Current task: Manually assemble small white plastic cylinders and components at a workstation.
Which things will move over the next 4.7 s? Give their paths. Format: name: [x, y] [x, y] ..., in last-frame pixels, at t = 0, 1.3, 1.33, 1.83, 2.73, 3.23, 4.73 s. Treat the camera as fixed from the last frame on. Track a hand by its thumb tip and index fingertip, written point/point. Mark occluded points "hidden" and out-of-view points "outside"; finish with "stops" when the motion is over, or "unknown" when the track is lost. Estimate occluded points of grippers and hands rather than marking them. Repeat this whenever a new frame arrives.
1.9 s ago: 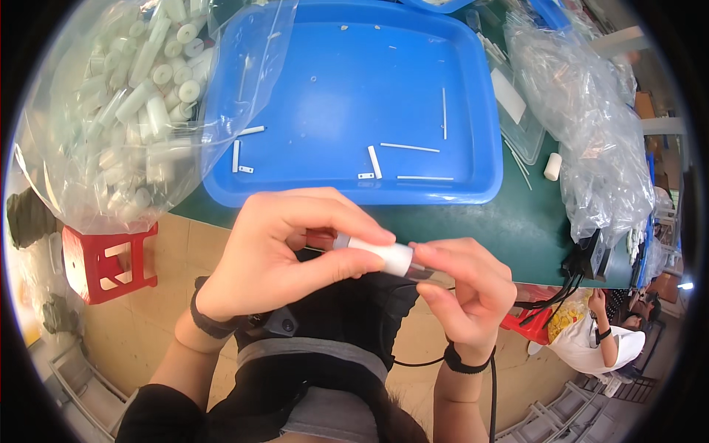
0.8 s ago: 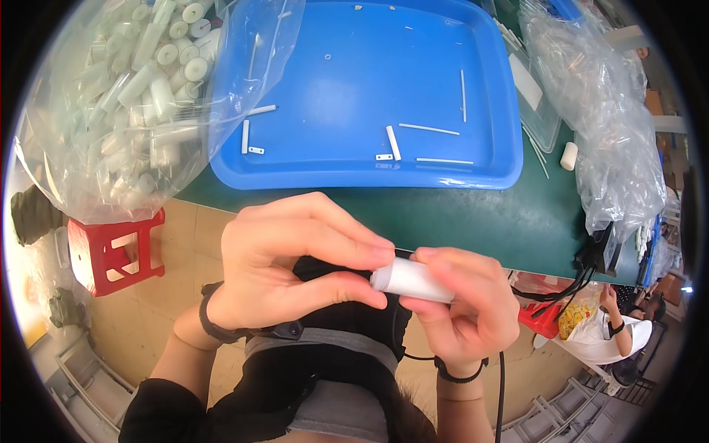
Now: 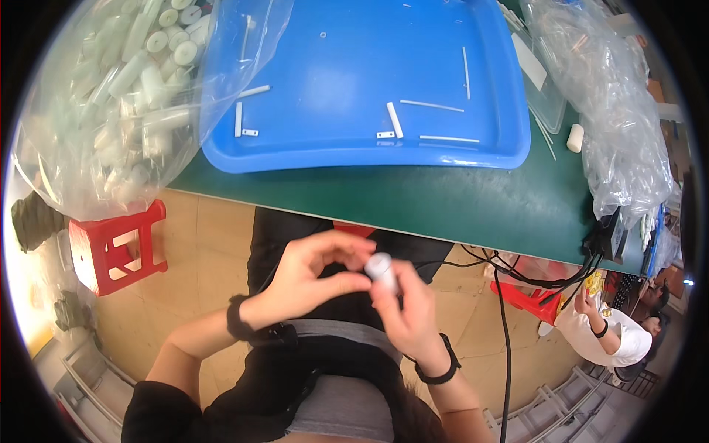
white cylinder with cap and wires: [381, 272] [399, 249] [399, 249] [390, 251] [383, 243] [384, 219] hidden
clear plastic tube: [383, 279] [399, 253] [399, 253] [390, 254] [388, 246] [388, 222] hidden
left hand: [366, 282]/[375, 251] [382, 261]/[397, 233] [382, 263]/[398, 237] [375, 256]/[393, 257] [354, 255]/[363, 193] [368, 227]/[385, 173] [96, 209]/[89, 185]
right hand: [377, 282]/[376, 265] [403, 245]/[374, 255] [401, 246]/[374, 254] [391, 254]/[362, 256] [405, 280]/[419, 259] [394, 237]/[394, 220] [314, 261]/[324, 189]

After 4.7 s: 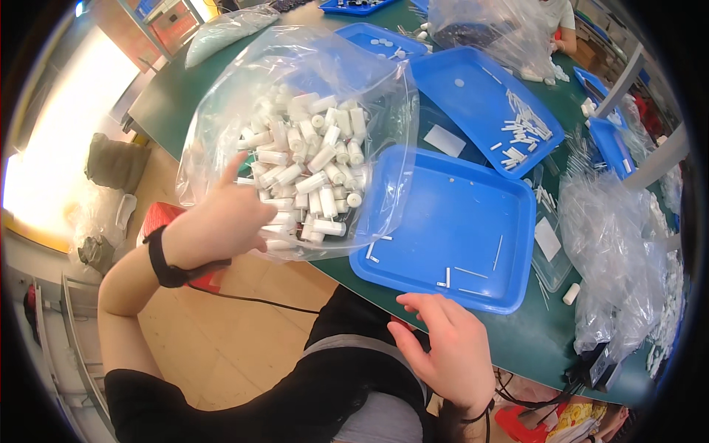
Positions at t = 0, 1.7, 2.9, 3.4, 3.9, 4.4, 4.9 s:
clear bag of white cylinders: [299, 150] [215, 107] [264, 112] [274, 104] stops
blue plastic tray: [445, 227] [445, 227] [464, 237] [469, 244] stops
thin white rod with wires: hidden [368, 163] [368, 163] [374, 159] [329, 99] [268, 131] [318, 129]
right hand: [397, 327]/[411, 304] outside [375, 232]/[378, 218] [391, 153]/[387, 148] [336, 105]/[339, 103] [358, 128]/[352, 109] [381, 145]/[375, 133]

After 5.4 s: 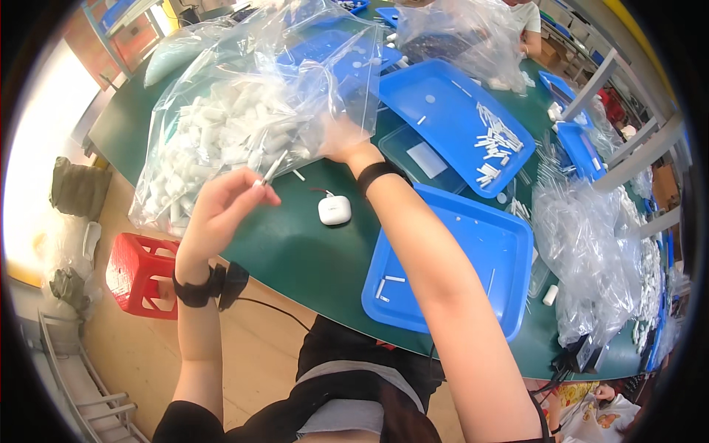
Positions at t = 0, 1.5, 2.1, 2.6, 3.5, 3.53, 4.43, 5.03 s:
thin white rod with wires: [271, 171] [457, 315] [448, 330] [446, 328] hidden hidden [404, 286] [420, 293]
white foam cylinder: hidden [483, 320] [461, 331] [452, 333] [436, 351] [435, 351] [416, 289] [431, 293]
left hand: [262, 186]/[269, 196] [422, 315]/[434, 306] [425, 329]/[436, 318] [427, 322]/[437, 316] [410, 340]/[427, 336] [409, 342]/[427, 337] [387, 289]/[395, 282] [402, 298]/[411, 289]
right hand: [315, 139]/[322, 124] [468, 331]/[486, 298] [453, 342]/[466, 317] [446, 342]/[458, 322] [438, 357]/[445, 343] [437, 359]/[443, 344] [583, 309]/[587, 297] [595, 272]/[601, 270]

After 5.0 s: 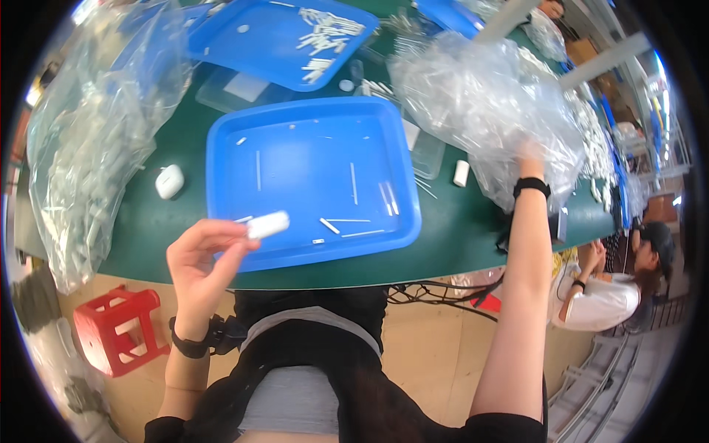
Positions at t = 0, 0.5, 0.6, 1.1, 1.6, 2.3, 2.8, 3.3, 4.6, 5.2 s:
thin white rod with wires: [246, 231] [240, 228] [255, 223] [264, 241] hidden hidden hidden hidden hidden hidden
white foam cylinder: [268, 225] [260, 214] [276, 216] [273, 261] hidden hidden hidden hidden hidden hidden
round translucent cap: hidden hidden hidden [340, 226] [321, 216] [336, 231] [324, 242] [324, 259] [302, 252] [297, 253]
left hand: [237, 243]/[240, 231] [232, 257]/[236, 222] [238, 250]/[243, 221] [258, 222]/[262, 221] [275, 243]/[288, 246] [265, 241]/[280, 218] [266, 256]/[279, 227] [286, 269]/[270, 262] [281, 249]/[277, 244] [274, 265]/[275, 253]
right hand: [517, 134]/[524, 131] [535, 150]/[536, 152] [534, 163]/[534, 165] [333, 235]/[336, 211] [317, 235]/[318, 195] [329, 243]/[317, 219] [300, 249]/[296, 231] [308, 263]/[302, 258] [316, 249]/[295, 233] [305, 261]/[294, 230]

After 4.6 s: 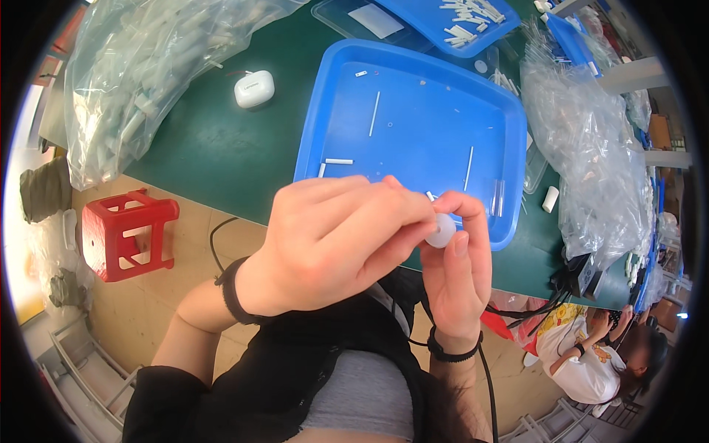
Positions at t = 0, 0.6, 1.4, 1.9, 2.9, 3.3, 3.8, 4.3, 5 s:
thin white rod with wires: hidden hidden hidden hidden hidden [402, 227] [410, 240] [412, 247] [402, 246]
round translucent cap: [440, 230] [436, 230] [423, 245] [413, 249] [396, 240] [420, 231] [428, 244] [421, 250] [421, 244]
left hand: [413, 217]/[423, 212] [392, 231]/[412, 221] [373, 246]/[386, 243] [367, 249]/[382, 247] [363, 244]/[416, 185] [378, 237]/[387, 226] [383, 245]/[390, 235] [379, 249]/[391, 237] [378, 265]/[423, 176]
right hand: [460, 235]/[436, 205] [445, 243]/[439, 203] [404, 261]/[430, 225] [397, 261]/[423, 229] [392, 240]/[398, 227] [412, 241]/[428, 216] [411, 258]/[433, 225] [404, 260]/[423, 228] [409, 257]/[436, 235]

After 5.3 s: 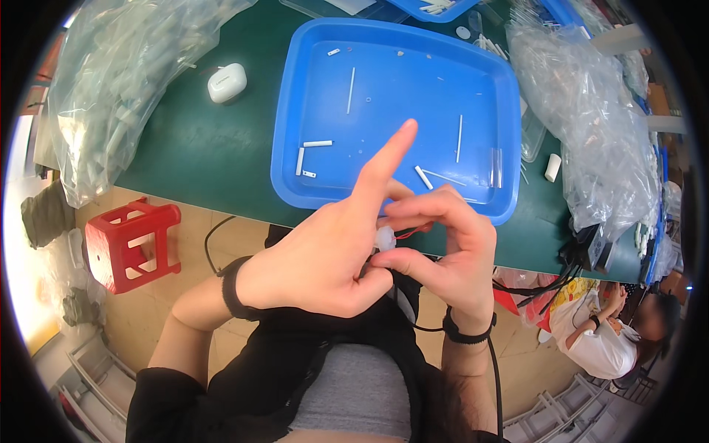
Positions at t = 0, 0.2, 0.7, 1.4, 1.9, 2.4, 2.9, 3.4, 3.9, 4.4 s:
thin white rod with wires: [395, 229] [400, 231] [413, 234] [353, 223] [304, 214] [409, 220] [425, 230] hidden hidden hidden
white foam cylinder: [366, 238] [364, 243] [379, 235] [371, 250] [343, 230] [375, 220] [389, 228] [410, 234] [400, 252] [399, 285]
clear plastic tube: [495, 168] [495, 168] [495, 168] [495, 168] [495, 168] [480, 229] [444, 235] [420, 236] [404, 253] [404, 289]
round translucent cap: [384, 238] [392, 238] [425, 234] [403, 257] [374, 246] [376, 240] [377, 234] [378, 229] [372, 245] [374, 270]
left hand: [370, 258]/[399, 130] [355, 261]/[389, 136] [355, 233]/[376, 220] [365, 258]/[379, 229] [364, 259]/[362, 213] [378, 236]/[402, 175] [386, 246]/[396, 207] [368, 249]/[379, 214] [360, 256]/[375, 229] [360, 271]/[378, 261]
right hand: [381, 255]/[394, 209] [387, 252]/[402, 208] [415, 251]/[432, 214] [391, 269]/[406, 244] [480, 188]/[494, 164] [450, 214]/[477, 205] [411, 247]/[430, 213] [397, 250]/[410, 210] [394, 265]/[408, 238] [390, 293]/[393, 289]

